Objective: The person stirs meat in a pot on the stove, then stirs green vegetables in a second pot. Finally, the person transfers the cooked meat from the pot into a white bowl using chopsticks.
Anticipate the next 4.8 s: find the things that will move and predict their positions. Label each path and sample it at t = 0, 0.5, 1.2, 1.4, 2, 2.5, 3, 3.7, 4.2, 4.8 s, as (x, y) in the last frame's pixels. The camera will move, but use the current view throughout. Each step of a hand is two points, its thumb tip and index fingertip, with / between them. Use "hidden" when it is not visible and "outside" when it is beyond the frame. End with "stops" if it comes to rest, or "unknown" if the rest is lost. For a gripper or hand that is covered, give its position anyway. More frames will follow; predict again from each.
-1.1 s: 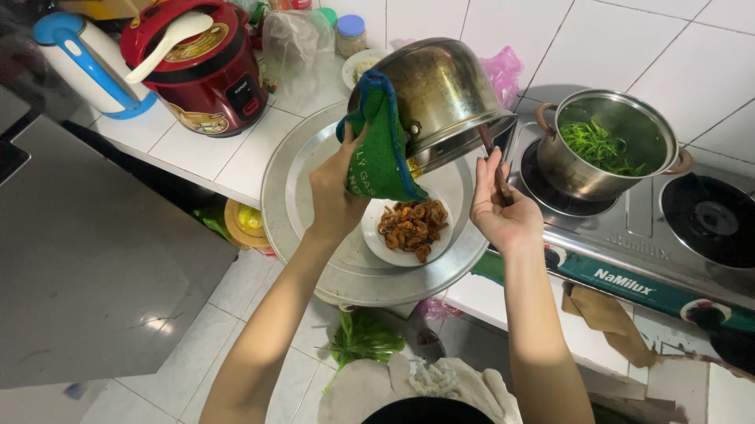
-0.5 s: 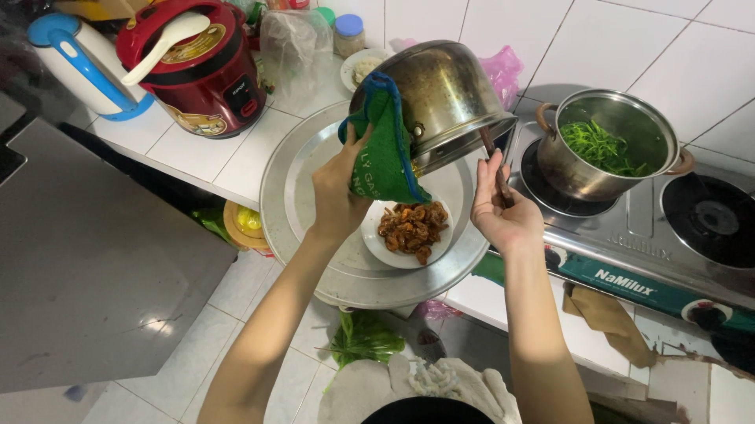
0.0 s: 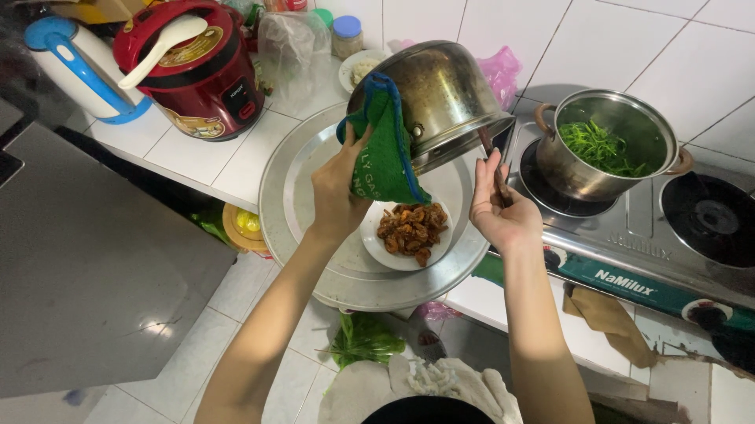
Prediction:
stained steel pot: (432, 106) (430, 103) (430, 98) (430, 98) (431, 96) (432, 93) (434, 90) (433, 89) (421, 105) (389, 155)
green cloth with blue trim: (382, 146) (382, 149) (382, 147) (381, 147) (383, 147) (384, 147) (384, 147) (383, 148) (364, 148) (314, 176)
dark wooden chopsticks: (494, 167) (495, 169) (498, 168) (499, 168) (500, 168) (501, 168) (503, 168) (503, 168) (484, 153) (430, 143)
left hand: (388, 172)/(370, 127) (388, 172)/(370, 132) (390, 170)/(368, 130) (391, 169)/(369, 131) (390, 170)/(370, 131) (391, 168)/(370, 129) (391, 170)/(371, 129) (389, 170)/(368, 130) (374, 174)/(345, 128) (322, 182)/(316, 174)
right hand: (499, 181)/(507, 163) (499, 180)/(507, 162) (502, 181)/(511, 162) (502, 181)/(511, 161) (503, 181)/(512, 162) (504, 181)/(513, 162) (507, 180)/(515, 161) (507, 178)/(515, 161) (500, 171)/(499, 152) (478, 117)/(453, 137)

